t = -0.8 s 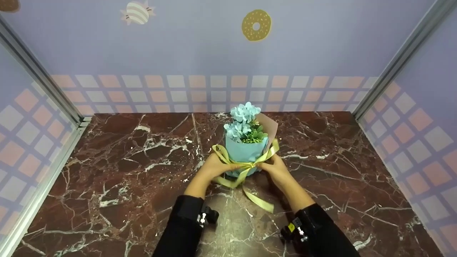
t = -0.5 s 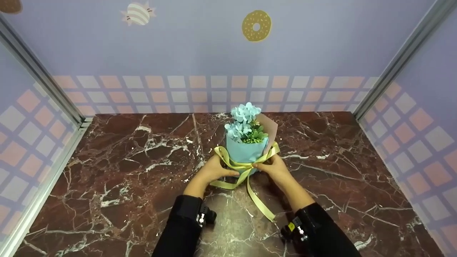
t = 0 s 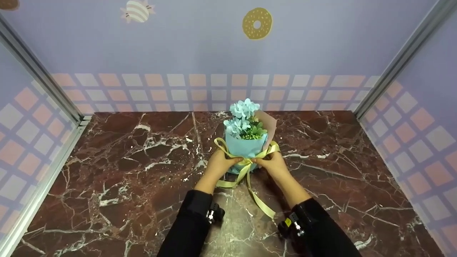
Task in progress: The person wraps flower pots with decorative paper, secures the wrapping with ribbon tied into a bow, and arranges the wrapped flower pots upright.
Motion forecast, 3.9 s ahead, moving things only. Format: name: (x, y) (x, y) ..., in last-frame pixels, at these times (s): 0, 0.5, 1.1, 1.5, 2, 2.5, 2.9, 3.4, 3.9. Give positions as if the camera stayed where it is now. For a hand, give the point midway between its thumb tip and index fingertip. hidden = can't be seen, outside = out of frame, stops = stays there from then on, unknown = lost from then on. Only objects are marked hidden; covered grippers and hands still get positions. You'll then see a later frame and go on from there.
yellow satin ribbon: (247, 161) (245, 156) (247, 155) (248, 154) (250, 152) (251, 153) (253, 155) (250, 154) hidden
left hand: (235, 151) (233, 149) (228, 148) (221, 140) (213, 143) (210, 151) (208, 153) (202, 152) unknown
right hand: (252, 152) (250, 150) (258, 143) (275, 134) (288, 135) (291, 144) stops

